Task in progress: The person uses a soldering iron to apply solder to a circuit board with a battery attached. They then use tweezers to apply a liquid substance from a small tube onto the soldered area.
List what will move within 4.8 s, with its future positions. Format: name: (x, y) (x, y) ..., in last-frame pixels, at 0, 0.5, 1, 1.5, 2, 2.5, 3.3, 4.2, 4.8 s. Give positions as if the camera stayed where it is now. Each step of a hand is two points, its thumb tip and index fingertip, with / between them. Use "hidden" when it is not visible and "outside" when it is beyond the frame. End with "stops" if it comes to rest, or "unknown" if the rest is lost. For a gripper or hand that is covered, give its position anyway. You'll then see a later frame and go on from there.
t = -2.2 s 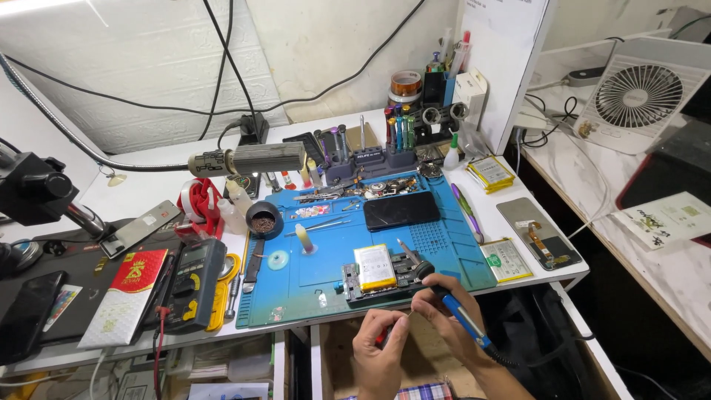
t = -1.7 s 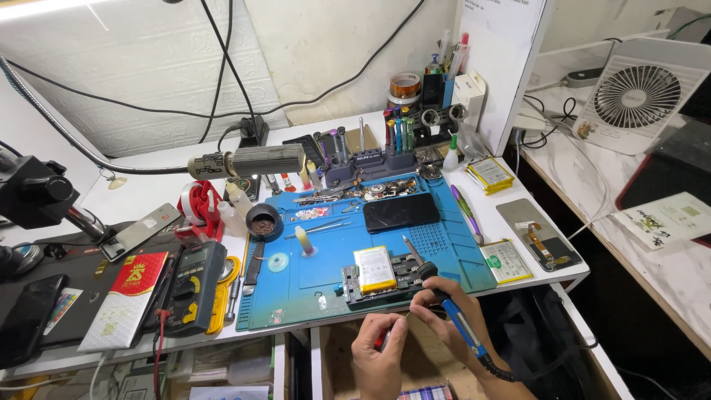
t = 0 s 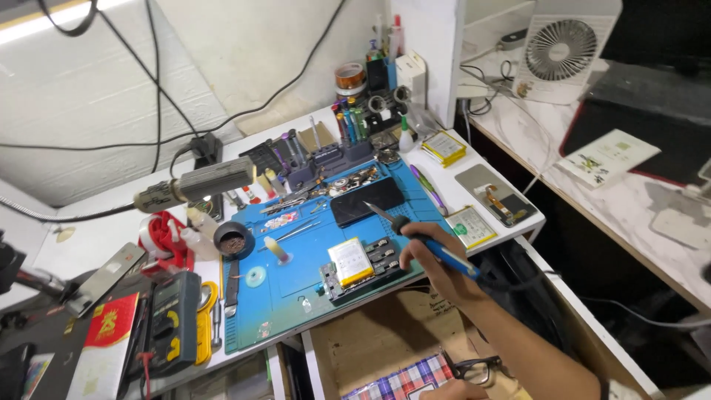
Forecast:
blue soldering iron: (428, 242) (393, 132) (346, 125) (431, 233) (445, 269) (444, 273) (448, 275) (444, 278) (438, 281)
red solder wire spool: hidden hidden hidden hidden (327, 325) (320, 317) (351, 317) stops
right hand: (412, 246)/(401, 234) (374, 133)/(359, 128) (335, 134)/(330, 169) (417, 226)/(414, 208) (415, 266)/(422, 255) (419, 271)/(422, 267) (426, 271)/(428, 272) (422, 277)/(426, 277) (416, 281)/(419, 281)

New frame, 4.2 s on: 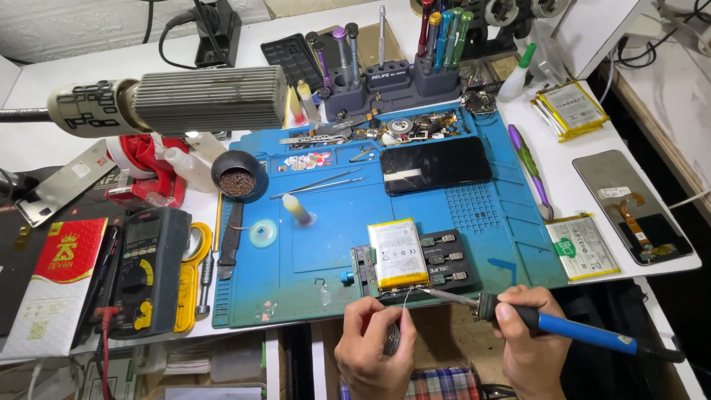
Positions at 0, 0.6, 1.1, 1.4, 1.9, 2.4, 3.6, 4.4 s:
red solder wire spool: (390, 338) (391, 335) (391, 335) (391, 334) (393, 334) (392, 333) (390, 323) (392, 322)
left hand: (401, 311)/(399, 315) (404, 306)/(401, 312) (403, 307)/(401, 314) (404, 307)/(401, 313) (403, 304)/(401, 311) (402, 307)/(399, 313) (406, 300)/(405, 304) (407, 297)/(407, 303)
right hand: (500, 305)/(503, 304) (491, 310)/(493, 308) (488, 311)/(491, 308) stops

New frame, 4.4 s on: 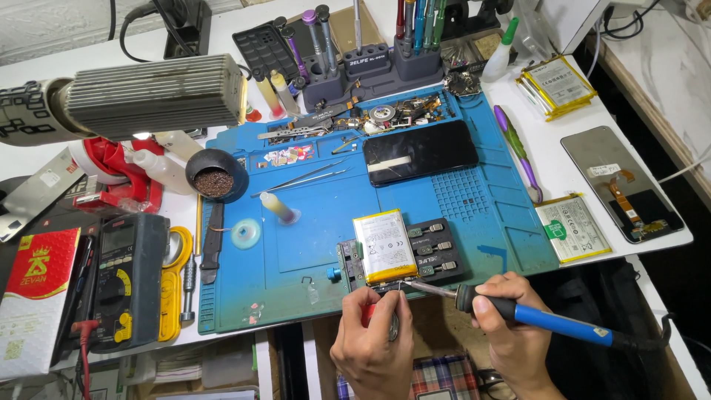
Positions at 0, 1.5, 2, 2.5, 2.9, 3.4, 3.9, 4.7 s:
red solder wire spool: (381, 321) (278, 317) (272, 318) (275, 305) (275, 307) (277, 310) stops
left hand: (397, 293)/(396, 300) (292, 290)/(292, 291) (291, 292)/(287, 292) (299, 282)/(289, 281) (303, 287)/(276, 274) (296, 288)/(288, 275) (352, 288)/(363, 269) (355, 292)/(378, 275)

